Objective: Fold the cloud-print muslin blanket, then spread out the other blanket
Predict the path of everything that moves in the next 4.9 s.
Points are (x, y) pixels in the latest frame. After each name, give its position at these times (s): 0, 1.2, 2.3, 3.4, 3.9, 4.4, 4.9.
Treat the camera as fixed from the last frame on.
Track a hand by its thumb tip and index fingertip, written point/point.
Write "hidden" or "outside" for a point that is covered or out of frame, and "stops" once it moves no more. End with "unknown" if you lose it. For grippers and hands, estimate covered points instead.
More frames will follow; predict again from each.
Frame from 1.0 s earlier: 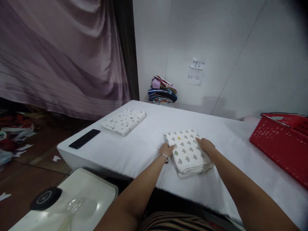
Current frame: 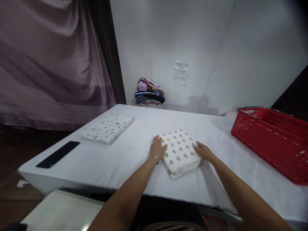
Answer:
white cloud-print muslin blanket: (181, 151) (179, 146) (178, 145) (180, 149) (180, 150) (181, 147) (178, 148)
left hand: (165, 145)/(161, 138) (166, 156)/(173, 150) (176, 153)/(177, 145) (168, 143)/(164, 137) (168, 143)/(165, 136) (167, 141)/(163, 137) (162, 151)/(158, 145)

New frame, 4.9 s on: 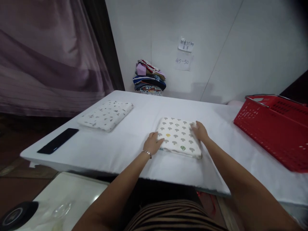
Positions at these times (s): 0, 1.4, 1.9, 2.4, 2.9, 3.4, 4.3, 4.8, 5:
white cloud-print muslin blanket: (179, 136) (175, 135) (179, 137) (178, 138) (178, 138) (177, 137) (173, 133) stops
left hand: (163, 139)/(158, 133) (167, 142)/(165, 134) (175, 127)/(170, 125) unknown
right hand: (193, 127)/(196, 122) (181, 135)/(185, 125) (184, 131)/(190, 126) (183, 129)/(189, 123) (180, 128)/(185, 122) (194, 137)/(197, 132) (191, 154)/(188, 148) (184, 156)/(179, 150) (183, 156)/(179, 151)

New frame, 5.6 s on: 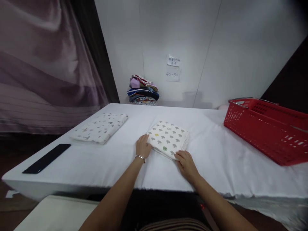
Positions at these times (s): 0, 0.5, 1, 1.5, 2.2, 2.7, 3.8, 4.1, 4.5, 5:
left hand: (149, 143)/(150, 136) (172, 154)/(172, 147) (177, 160)/(180, 153) (179, 164)/(180, 153) (181, 166)/(181, 153) (161, 144)/(157, 136) (157, 137)/(152, 132) stops
right hand: (179, 161)/(173, 155) (190, 145)/(189, 144) unknown

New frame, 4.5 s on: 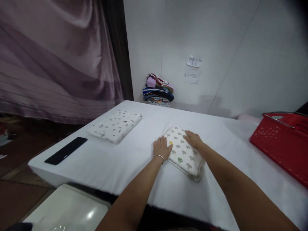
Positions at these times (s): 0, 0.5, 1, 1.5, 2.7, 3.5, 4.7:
left hand: (171, 145)/(166, 138) (169, 145)/(164, 138) (164, 136)/(161, 131) (164, 149)/(163, 146) (180, 169)/(179, 168) (180, 164)/(179, 166) (179, 170)/(182, 170)
right hand: (184, 137)/(185, 132) (199, 142)/(201, 145) unknown

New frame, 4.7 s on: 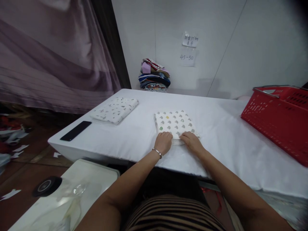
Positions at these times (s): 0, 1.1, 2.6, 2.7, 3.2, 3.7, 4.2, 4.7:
white cloud-print muslin blanket: (175, 126) (173, 127) (176, 127) (176, 127) (172, 125) (171, 125) (169, 127) (168, 128)
left hand: (170, 140)/(172, 140) (171, 138)/(171, 132) (162, 122)/(156, 119) (160, 122)/(154, 120) (160, 116)/(154, 114) (158, 126)/(152, 123) (153, 130)/(148, 125) (168, 134)/(166, 125)
right hand: (183, 139)/(179, 138) (181, 129)/(180, 124) (187, 121)/(191, 120) (186, 122)/(190, 121) (185, 122)/(187, 126) (184, 125)/(186, 124) (184, 131)/(190, 128) (170, 129)/(172, 121)

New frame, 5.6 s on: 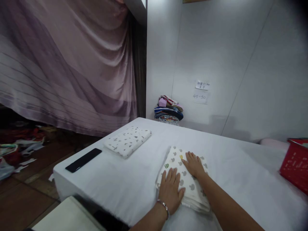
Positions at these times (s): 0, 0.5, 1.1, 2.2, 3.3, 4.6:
white cloud-print muslin blanket: (184, 176) (184, 173) (185, 173) (187, 172) stops
left hand: (184, 189)/(182, 173) (184, 188)/(181, 174) (184, 201)/(184, 185) (202, 204)/(204, 195) (206, 204)/(207, 198) (202, 203)/(208, 194)
right hand: (183, 160)/(186, 153) (184, 160)/(186, 154) (212, 214)/(207, 196) (217, 213)/(215, 212) (213, 205)/(210, 211) (214, 202)/(212, 215)

